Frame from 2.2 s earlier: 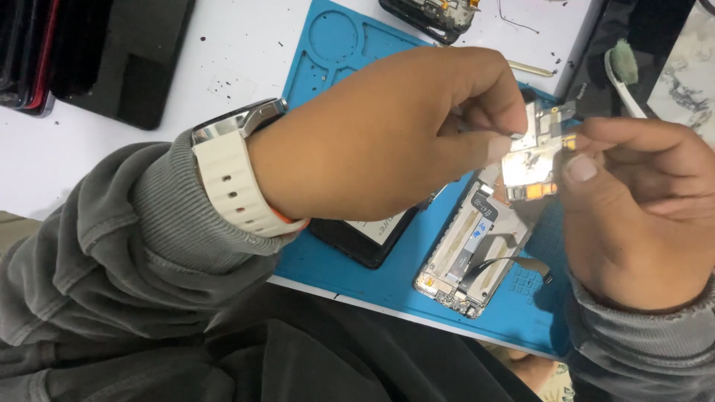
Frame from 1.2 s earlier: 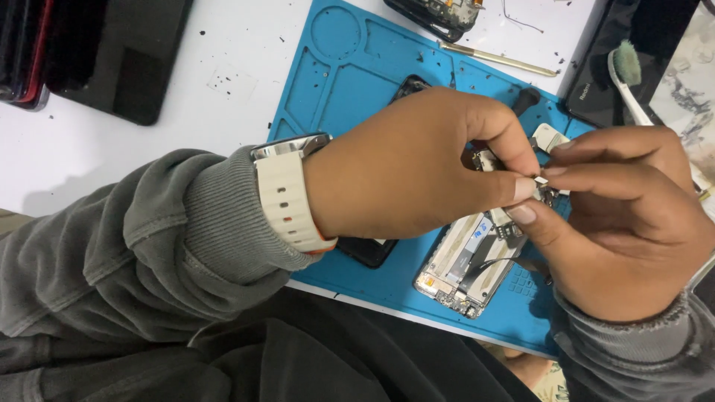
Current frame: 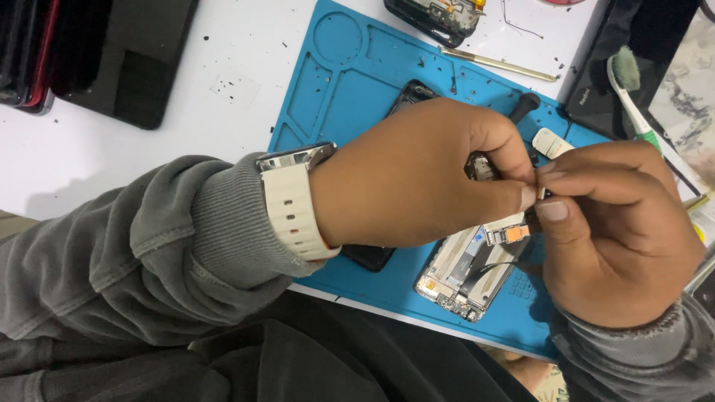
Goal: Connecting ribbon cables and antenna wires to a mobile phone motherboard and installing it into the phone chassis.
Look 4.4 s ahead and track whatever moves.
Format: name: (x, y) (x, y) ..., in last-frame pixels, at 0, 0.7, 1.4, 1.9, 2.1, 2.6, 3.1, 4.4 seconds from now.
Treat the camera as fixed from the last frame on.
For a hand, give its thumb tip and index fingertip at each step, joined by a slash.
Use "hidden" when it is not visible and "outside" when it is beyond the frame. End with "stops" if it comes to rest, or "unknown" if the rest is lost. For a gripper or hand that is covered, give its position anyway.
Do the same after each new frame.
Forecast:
phone motherboard: (509, 219) (516, 175) (520, 174) (514, 178) (513, 181) (521, 177) (519, 176) (545, 200)
small black camera module: (542, 193) (548, 169) (549, 176) (541, 183) (541, 187) (550, 182) (548, 181) hidden
left hand: (527, 187)/(518, 204) (493, 172)/(525, 152) (502, 173)/(531, 176) (506, 184)/(523, 182) (498, 194)/(518, 191) (517, 188)/(539, 182) (505, 185)/(534, 182) (520, 162)/(521, 195)
right hand: (550, 188)/(552, 178) (556, 171)/(577, 168) (543, 181)/(589, 178) (538, 192)/(591, 177) (534, 197)/(589, 181) (547, 186)/(603, 175) (542, 185)/(598, 172) (534, 191)/(581, 194)

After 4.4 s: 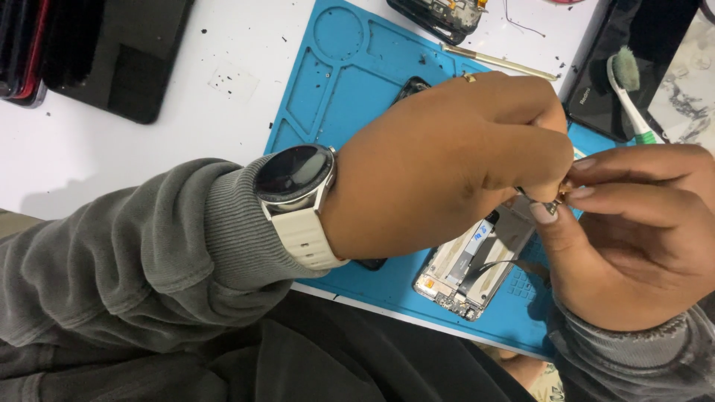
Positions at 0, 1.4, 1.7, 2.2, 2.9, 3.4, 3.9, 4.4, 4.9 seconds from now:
phone motherboard: (550, 199) (556, 184) (535, 142) (548, 76) (636, 115) (625, 203) (555, 258) (524, 223) (566, 197)
phone chassis with ribbon cable: (481, 241) (481, 241) (481, 241) (481, 241) (481, 241) (481, 241) (500, 242) (501, 235) (511, 202)
left hand: (526, 160)/(528, 194) (532, 153)/(521, 173) (532, 142)/(547, 152) (533, 60)/(512, 37) (534, 138)/(530, 113) (479, 199)/(447, 182) (464, 234)/(435, 193) (478, 212)/(473, 165) (516, 173)/(519, 104)
right hand: (537, 190)/(584, 194) (564, 186)/(570, 154) (567, 189)/(607, 154) (568, 188)/(597, 137) (676, 158)/(644, 166) (646, 163)/(657, 164) (565, 241)/(593, 243) (541, 213)/(566, 213) (606, 191)/(631, 182)

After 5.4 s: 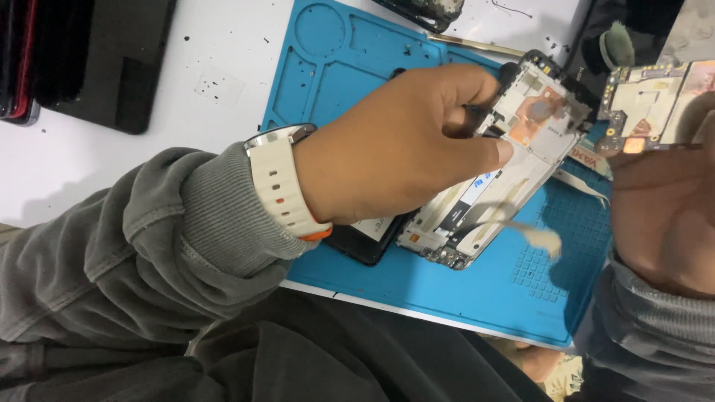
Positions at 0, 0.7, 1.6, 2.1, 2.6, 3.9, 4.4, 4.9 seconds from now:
phone motherboard: (659, 108) (674, 97) (675, 107) (634, 91) (616, 76) (555, 108) (554, 116) (556, 115)
phone chassis with ribbon cable: (498, 162) (494, 161) (492, 160) (496, 154) (495, 158) (508, 165) stops
left hand: (507, 145)/(509, 93) (498, 132)/(439, 117) (498, 133)/(439, 120) (500, 129)/(442, 117) (500, 132)/(443, 117) (512, 141)/(505, 67) (516, 146)/(514, 122) (516, 146)/(465, 133)
right hand: outside/(708, 126) (681, 116)/outside (695, 117)/(685, 71) (647, 119)/(693, 75) (640, 121)/(687, 62) (615, 130)/(644, 107) (609, 128)/(640, 103) (606, 130)/(641, 108)

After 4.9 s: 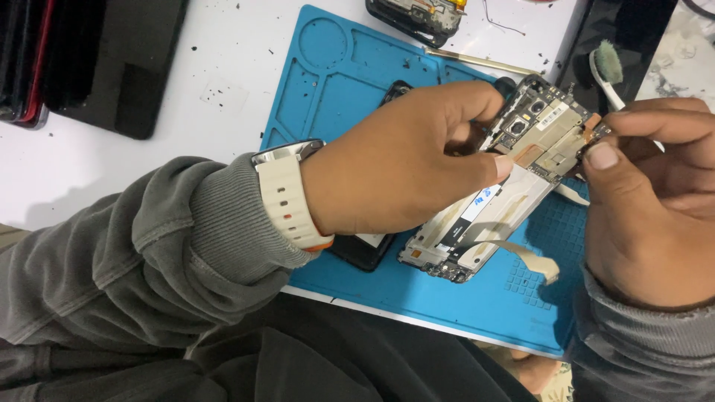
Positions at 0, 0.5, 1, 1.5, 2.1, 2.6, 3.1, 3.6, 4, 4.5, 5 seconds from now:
phone motherboard: (547, 131) (547, 139) (547, 154) (536, 181) (536, 180) (538, 176) (543, 150) (528, 142) (523, 145) (520, 151) (525, 156)
phone chassis with ribbon cable: (503, 181) (501, 187) (500, 199) (491, 219) (488, 223) (489, 220) (499, 203) (504, 205) (499, 207) stops
left hand: (508, 160)/(460, 147) (531, 162)/(457, 156) (526, 170)/(456, 163) (526, 198)/(454, 180) (527, 187)/(463, 186) (526, 182)/(456, 175) (523, 158)/(452, 161) (528, 158)/(471, 169) (520, 164)/(514, 109) (518, 169)/(511, 123) (518, 175)/(513, 133)
right hand: (594, 146)/(626, 126) (582, 143)/(622, 136) (578, 158)/(622, 125) (576, 167)/(594, 156) (569, 174)/(586, 130) (597, 165)/(601, 121) (639, 165)/(603, 106) (566, 190)/(588, 100) (571, 193)/(587, 99) (564, 188)/(583, 112) (564, 191)/(588, 117)

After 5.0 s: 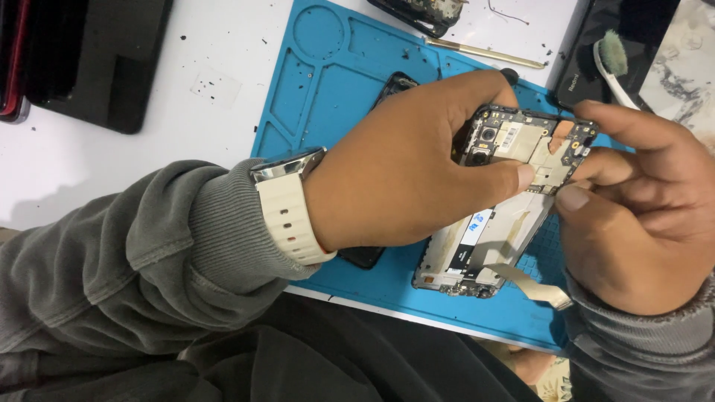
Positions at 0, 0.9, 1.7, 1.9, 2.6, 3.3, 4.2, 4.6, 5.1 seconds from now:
phone motherboard: (530, 150) (530, 155) (507, 194) (504, 196) (505, 199) (503, 197) (500, 199) (501, 188) (507, 196)
phone chassis with ribbon cable: (502, 203) (502, 206) (487, 260) (483, 259) (484, 269) (482, 263) (477, 263) (486, 268) (493, 265)
left hand: (525, 170)/(519, 126) (523, 172)/(511, 144) (505, 194)/(455, 185) (501, 200)/(454, 185) (498, 210)/(453, 201) (492, 210)/(452, 195) (501, 213)/(465, 192) (502, 200)/(458, 186) (508, 212)/(483, 209)
right hand: (568, 186)/(595, 109) (574, 171)/(597, 116) (526, 202)/(525, 156) (521, 202)/(523, 157) (520, 211)/(522, 163) (519, 203)/(520, 163) (515, 202)/(533, 168) (534, 202)/(537, 153) (542, 203)/(546, 161)

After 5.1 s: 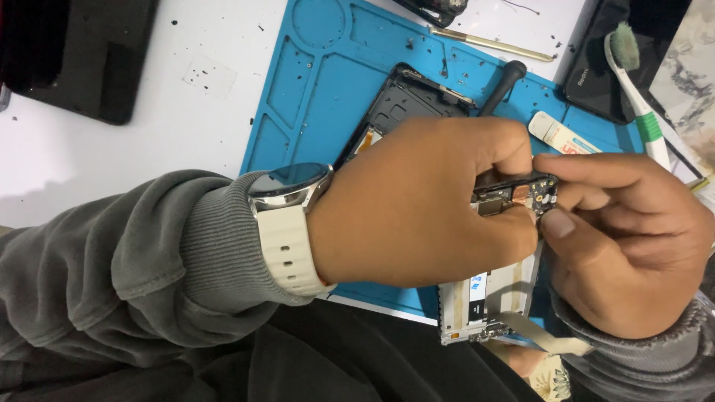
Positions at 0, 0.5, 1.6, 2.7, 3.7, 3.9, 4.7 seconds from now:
phone motherboard: (514, 198) (521, 179) (548, 169) (523, 171) (490, 186) (494, 196) (464, 217)
phone chassis with ribbon cable: (495, 266) (493, 255) (505, 192) (448, 239) stops
left hand: (517, 217)/(491, 213) (531, 185)/(476, 188) (475, 183)/(580, 65) (489, 103)/(487, 85) (380, 174)/(398, 166) (387, 162)/(389, 143) (410, 159)/(418, 172)
right hand: (549, 204)/(554, 161) (569, 204)/(566, 135) (571, 185)/(640, 181) (531, 192)/(552, 166) (502, 218)/(516, 176) (511, 239)/(510, 190) (498, 272)/(487, 210)

